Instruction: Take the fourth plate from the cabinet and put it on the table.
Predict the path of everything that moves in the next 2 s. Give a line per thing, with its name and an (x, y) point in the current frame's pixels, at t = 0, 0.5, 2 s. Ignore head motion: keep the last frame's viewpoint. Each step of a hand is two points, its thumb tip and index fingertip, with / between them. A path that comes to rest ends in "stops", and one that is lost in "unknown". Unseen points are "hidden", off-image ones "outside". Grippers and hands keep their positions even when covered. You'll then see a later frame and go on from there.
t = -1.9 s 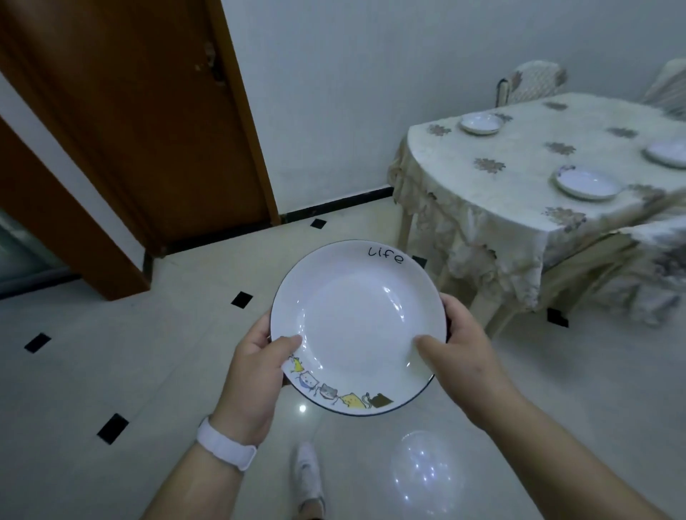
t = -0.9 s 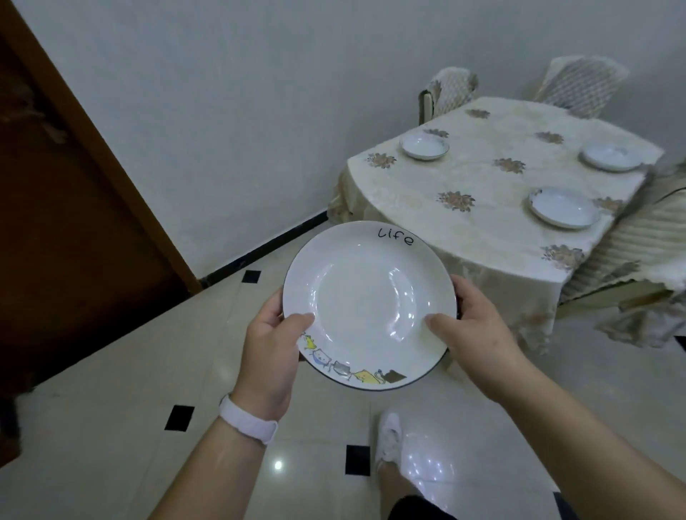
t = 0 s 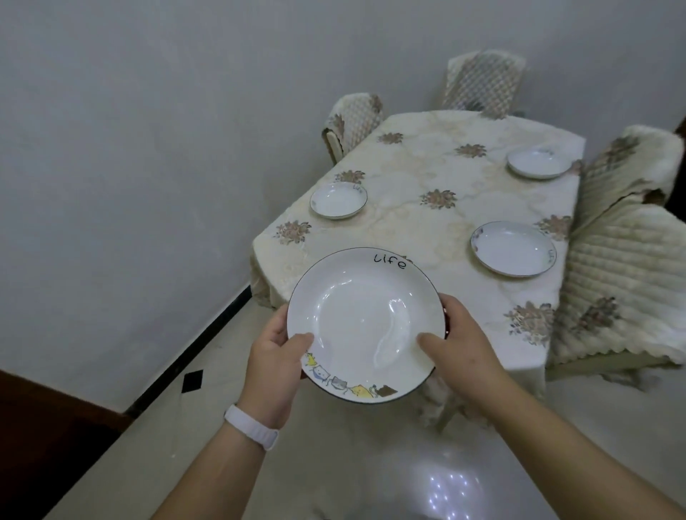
white plate with cartoon cats and "Life" lettering: (367, 325) (366, 274) (370, 278)
left hand: (310, 339)/(310, 298) (323, 275)/(331, 244) (339, 271)/(350, 264)
right hand: (422, 339)/(419, 298) (406, 293)/(410, 267) (395, 297)/(405, 287)

